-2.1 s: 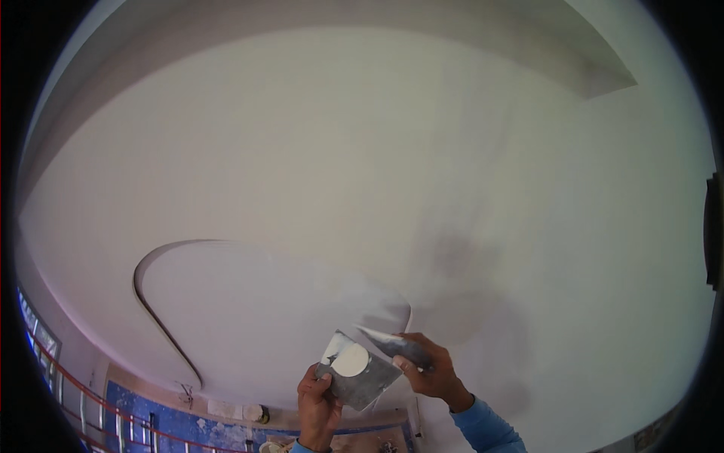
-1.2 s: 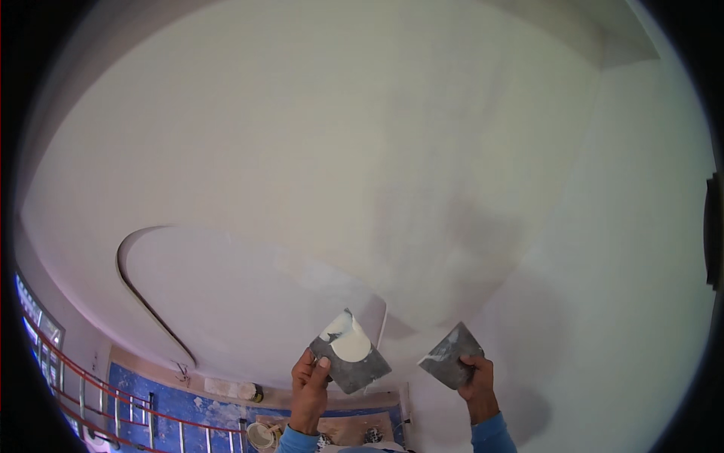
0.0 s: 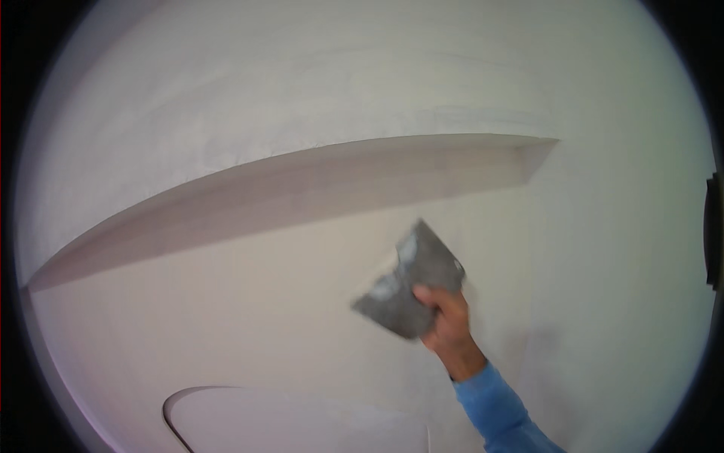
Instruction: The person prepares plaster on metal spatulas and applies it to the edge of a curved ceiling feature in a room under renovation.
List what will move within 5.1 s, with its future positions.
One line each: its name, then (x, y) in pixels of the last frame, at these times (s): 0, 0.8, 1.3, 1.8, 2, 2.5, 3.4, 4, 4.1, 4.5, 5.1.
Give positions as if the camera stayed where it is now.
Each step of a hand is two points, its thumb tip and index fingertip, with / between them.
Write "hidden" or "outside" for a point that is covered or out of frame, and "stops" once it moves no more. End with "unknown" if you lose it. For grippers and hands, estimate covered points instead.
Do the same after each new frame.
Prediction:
metal spatula with plaster-smeared edge: (409, 281) (363, 215) (361, 214) (353, 224) (363, 231) (340, 223) (324, 242) (294, 378) (291, 426) outside outside
right hand: (420, 295)/(413, 259) (364, 215)/(366, 203) (361, 211)/(369, 194) (368, 214)/(365, 202) (378, 238)/(374, 214) (343, 226)/(348, 212) (319, 236)/(334, 215) (297, 393)/(304, 353) (296, 442)/(300, 415) outside outside

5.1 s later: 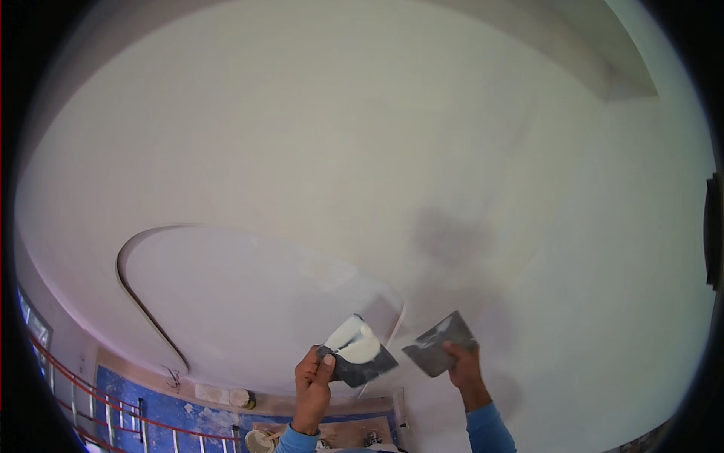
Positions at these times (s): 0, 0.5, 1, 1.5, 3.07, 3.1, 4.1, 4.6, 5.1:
metal spatula with plaster-smeared edge: (440, 344) (390, 358) (494, 254) (515, 49) (478, 118) (462, 113) (470, 84) (559, 120) (487, 142)
left hand: (330, 357)/(338, 347) (334, 369)/(344, 356) (293, 435)/(299, 431) (283, 445)/(290, 440) (275, 416)/(282, 411) (274, 416)/(281, 411) (281, 425)/(288, 420) (282, 414)/(290, 410) (284, 416)/(292, 413)
right hand: (439, 349)/(437, 335) (402, 360)/(391, 347) (516, 280)/(515, 218) (543, 52)/(534, 39) (530, 120)/(524, 91) (507, 117)/(506, 92) (493, 84)/(493, 71) (595, 130)/(579, 107) (507, 150)/(512, 132)

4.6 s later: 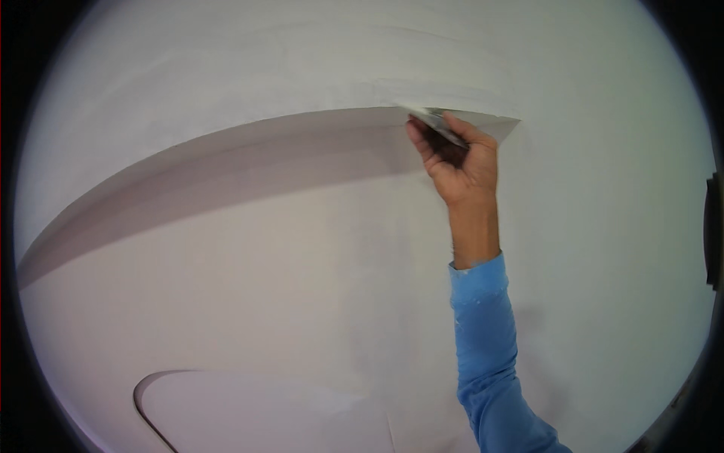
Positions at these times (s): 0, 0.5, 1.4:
metal spatula with plaster-smeared edge: (436, 127) (410, 175) (430, 156)
right hand: (454, 116)/(443, 113) (424, 171)/(424, 161) (445, 151)/(439, 147)

